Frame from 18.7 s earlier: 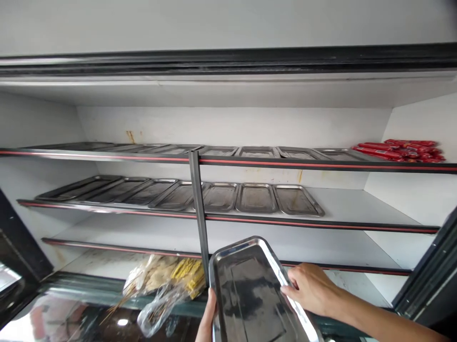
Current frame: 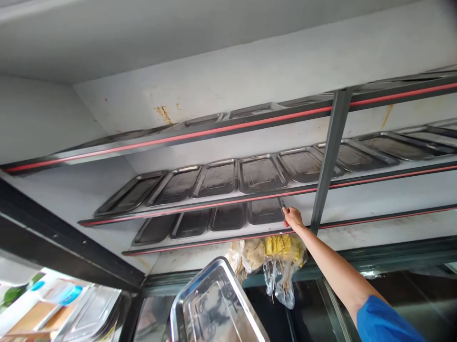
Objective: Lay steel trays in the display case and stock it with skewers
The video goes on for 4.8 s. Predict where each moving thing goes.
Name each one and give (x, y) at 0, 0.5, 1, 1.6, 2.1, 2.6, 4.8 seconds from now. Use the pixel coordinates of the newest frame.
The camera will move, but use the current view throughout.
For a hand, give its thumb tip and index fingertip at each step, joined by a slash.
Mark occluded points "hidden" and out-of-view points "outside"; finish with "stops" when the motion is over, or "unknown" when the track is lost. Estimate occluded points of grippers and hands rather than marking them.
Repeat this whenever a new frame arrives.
stack of steel trays: hidden hidden outside outside outside outside (394, 300)
steel tray: hidden hidden outside (445, 336) (340, 203) hidden (313, 203)
steel tray: hidden hidden hidden outside outside outside (416, 243)
right hand: (284, 207)/(283, 214) (278, 217)/(282, 218) outside outside (368, 202)/(368, 211) unknown

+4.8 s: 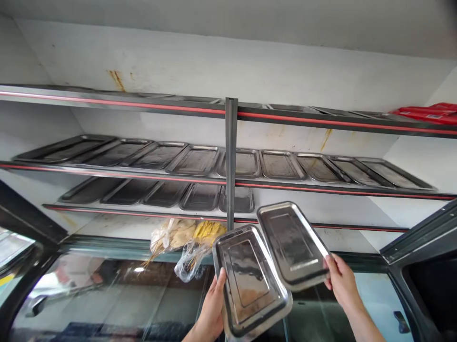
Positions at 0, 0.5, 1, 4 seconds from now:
stack of steel trays: (250, 280) (236, 284) (233, 304) hidden
steel tray: (293, 243) (275, 200) (274, 200) hidden
left hand: (226, 269)/(231, 266) (205, 282)/(210, 283) (200, 305)/(210, 300) unknown
right hand: (323, 253)/(322, 260) (291, 206)/(289, 206) (289, 204)/(294, 205) unknown

